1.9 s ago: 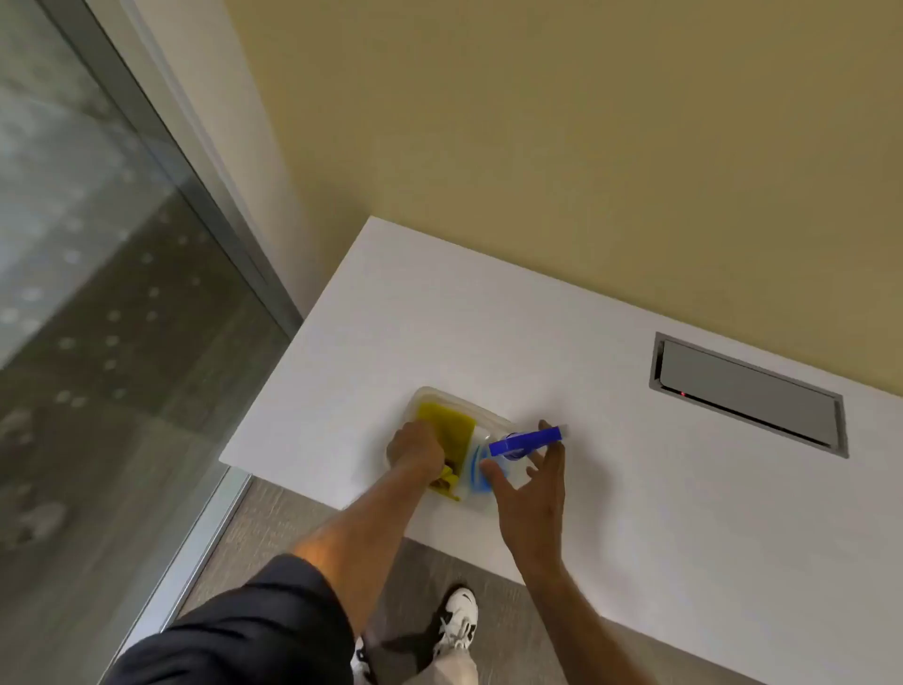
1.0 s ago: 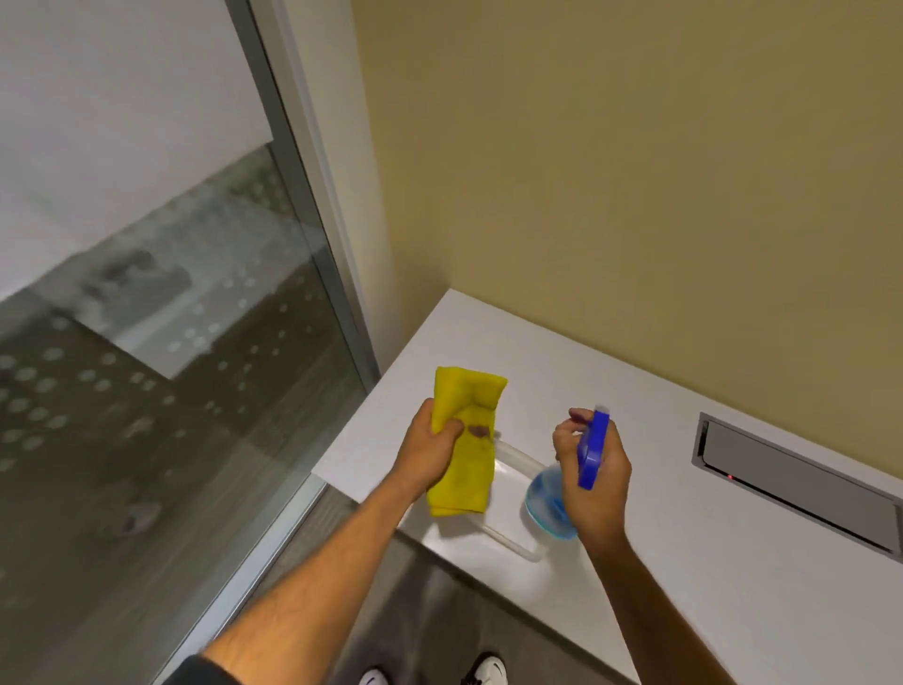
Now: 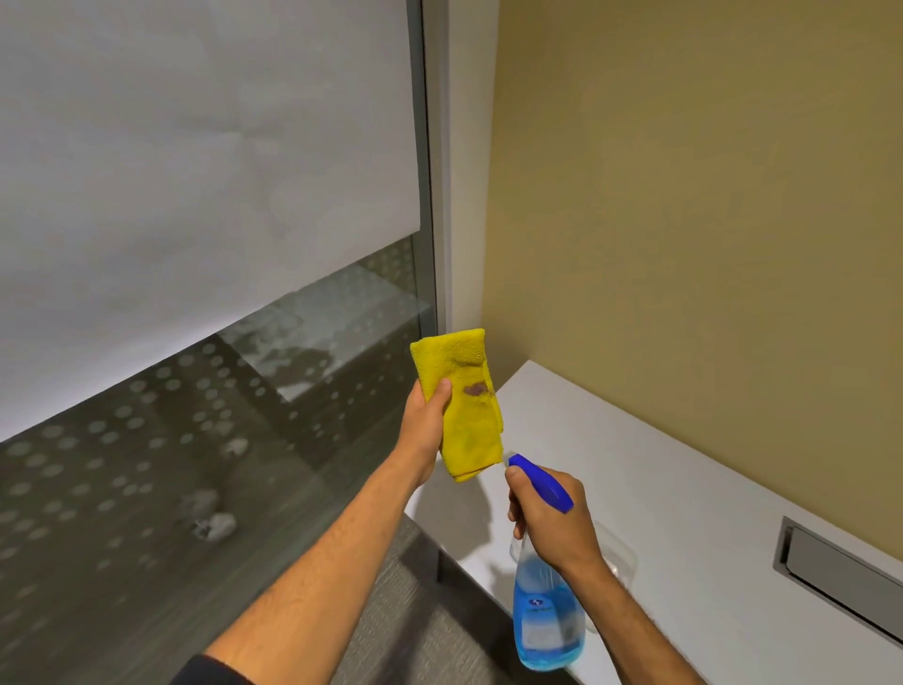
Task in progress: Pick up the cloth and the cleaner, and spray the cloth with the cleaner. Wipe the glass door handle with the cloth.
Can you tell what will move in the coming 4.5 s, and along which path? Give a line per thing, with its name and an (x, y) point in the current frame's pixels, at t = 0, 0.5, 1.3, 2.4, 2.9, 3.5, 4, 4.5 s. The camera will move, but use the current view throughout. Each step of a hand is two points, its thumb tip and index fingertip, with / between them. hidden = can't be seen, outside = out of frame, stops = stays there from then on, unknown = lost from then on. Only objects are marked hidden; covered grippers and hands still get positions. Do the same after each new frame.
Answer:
yellow cloth: (461, 403) (464, 414) (470, 423) (471, 419) (446, 486) (445, 539) (343, 581) outside
spray bottle of blue cleaner: (545, 579) (543, 536) (552, 532) (601, 550) (591, 542) (569, 554) (536, 616) hidden
left hand: (448, 377)/(450, 368) (452, 385)/(458, 376) (458, 392)/(465, 384) (460, 390)/(465, 383) (433, 461)/(435, 451) (433, 511)/(438, 499) (329, 575)/(340, 543) outside
right hand: (515, 470)/(509, 500) (526, 425)/(516, 458) (533, 422)/(524, 452) (593, 464)/(584, 478) (583, 497)/(613, 489) (551, 544)/(587, 513) (326, 588)/(340, 550) outside

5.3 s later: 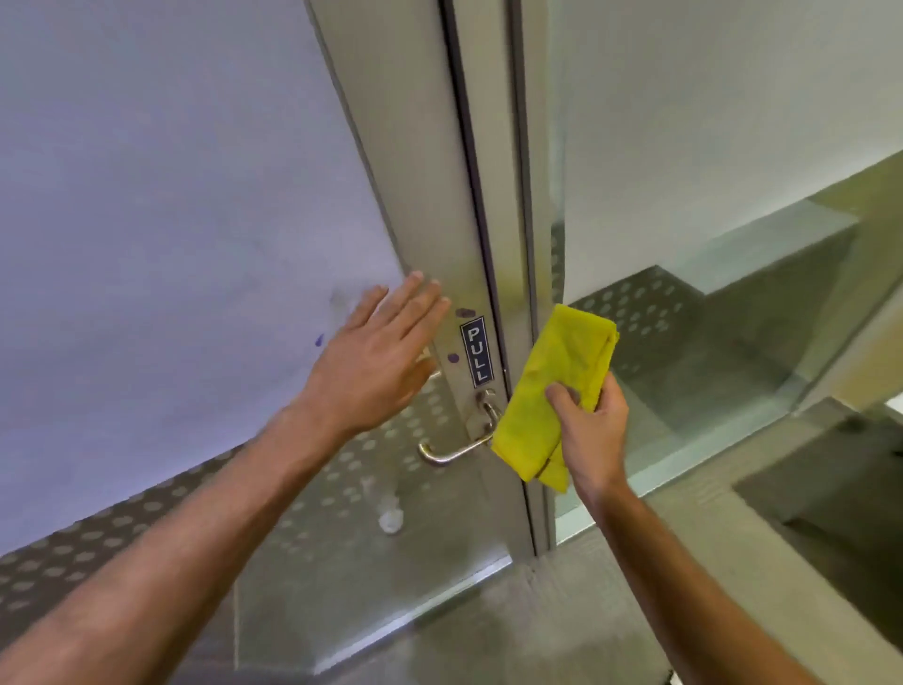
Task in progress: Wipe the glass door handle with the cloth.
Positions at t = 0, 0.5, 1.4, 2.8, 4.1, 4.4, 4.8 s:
yellow cloth: (555, 395) (470, 293) (458, 318) (478, 425) (458, 451) (460, 429) (462, 456)
left hand: (429, 356)/(436, 296) (394, 314)/(416, 246) (381, 314)/(423, 250) stops
right hand: (552, 386)/(563, 359) (446, 332)/(468, 299) (428, 349)/(454, 319) (472, 454)/(475, 422) (450, 459)/(462, 448) (452, 428)/(475, 410) (459, 462)/(459, 456)

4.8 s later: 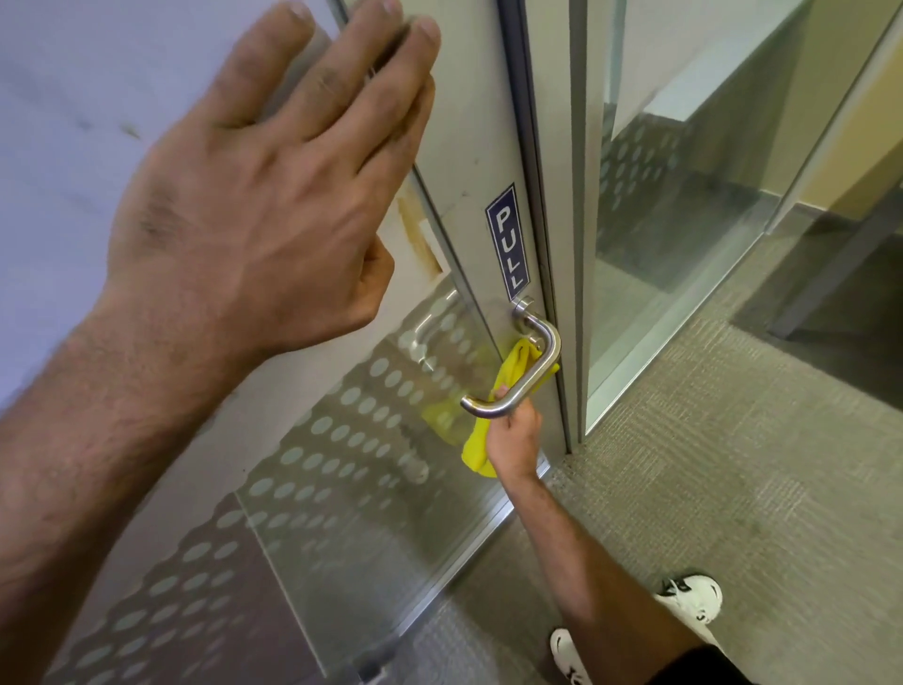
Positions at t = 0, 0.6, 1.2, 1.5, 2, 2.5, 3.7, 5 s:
yellow cloth: (504, 393) (494, 454) (510, 392) (493, 392) (521, 365) (525, 338) (531, 328) (499, 269)
left hand: (387, 203)/(425, 29) (389, 211)/(423, 43) (391, 214)/(427, 23) (385, 210)/(427, 23) (389, 246)/(432, 116) (393, 307)/(459, 210) (411, 327)/(482, 209) (408, 326)/(482, 209)
right hand: (505, 401)/(499, 393) (517, 415)/(509, 409) (475, 423)/(473, 397) (489, 450)/(463, 403) (510, 418)/(496, 378) (521, 387)/(511, 348) (539, 338)/(549, 305) (456, 322)/(495, 264)

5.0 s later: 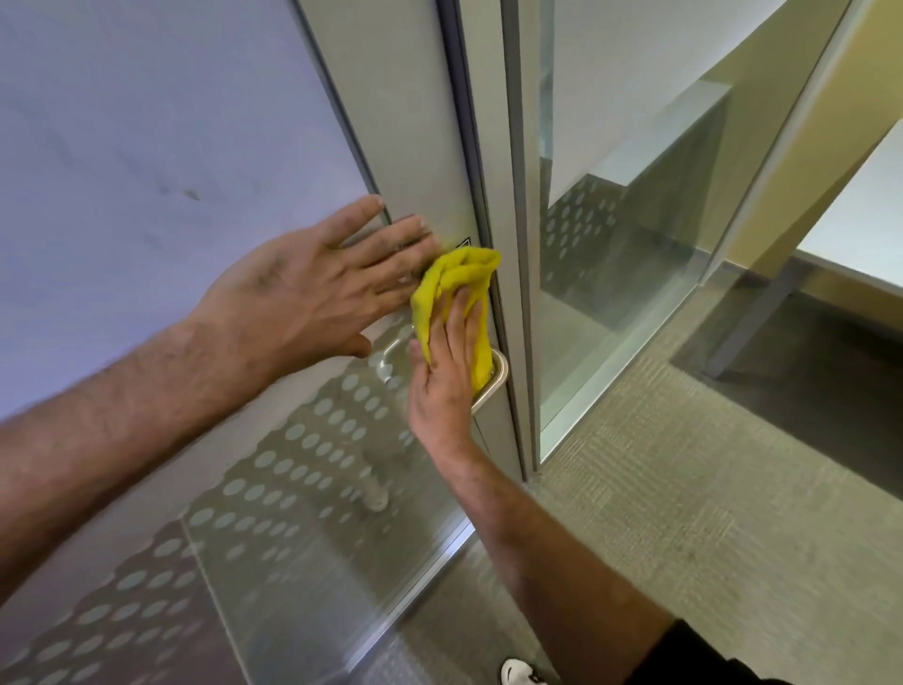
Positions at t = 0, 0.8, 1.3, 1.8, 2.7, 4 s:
yellow cloth: (454, 299) (478, 298) (471, 402) (459, 397) (416, 450) (478, 379)
left hand: (376, 342)/(439, 253) (386, 344)/(445, 231) (384, 344)/(441, 231) (378, 341)/(439, 237) (378, 341)/(439, 238) (379, 342)/(435, 231)
right hand: (416, 342)/(451, 295) (465, 331)/(455, 288) (505, 383)/(501, 384) (478, 377)/(469, 368) (422, 450)/(410, 433) (453, 386)/(460, 361)

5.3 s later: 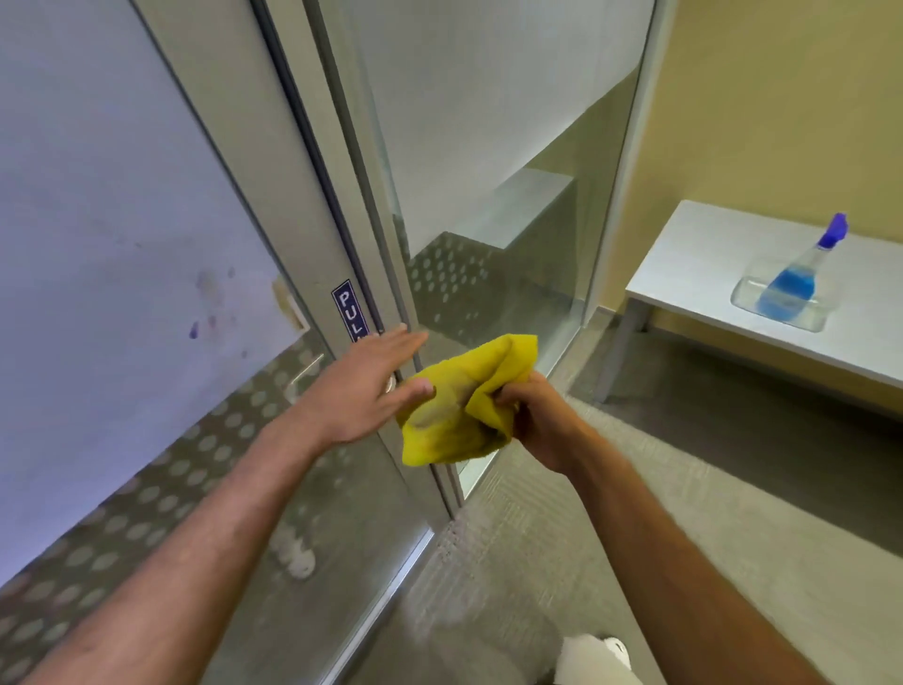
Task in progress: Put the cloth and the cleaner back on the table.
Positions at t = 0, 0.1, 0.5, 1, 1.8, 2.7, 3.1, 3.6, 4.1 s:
yellow cloth: (461, 401) (489, 412) (584, 388) (677, 330) (804, 248) (894, 252) (831, 278) (814, 283) (803, 299)
spray bottle of blue cleaner: (799, 277) (799, 277) (799, 277) (799, 277) (799, 277) (796, 286) (778, 290) (771, 287) (768, 291)
left hand: (440, 382)/(425, 330) (483, 397)/(468, 341) (579, 388)/(565, 363) (653, 329)/(658, 317) (785, 237)/(790, 232) (864, 242)/(837, 232) (832, 238)/(822, 240) (822, 236)/(811, 236) (819, 240)/(807, 240)
right hand: (495, 407)/(473, 392) (522, 405)/(494, 389) (611, 365)/(579, 353) (685, 318)/(680, 300) (820, 238)/(813, 238) outside/(897, 244) (852, 276)/(847, 273) (814, 306)/(805, 283) (804, 306)/(809, 301)

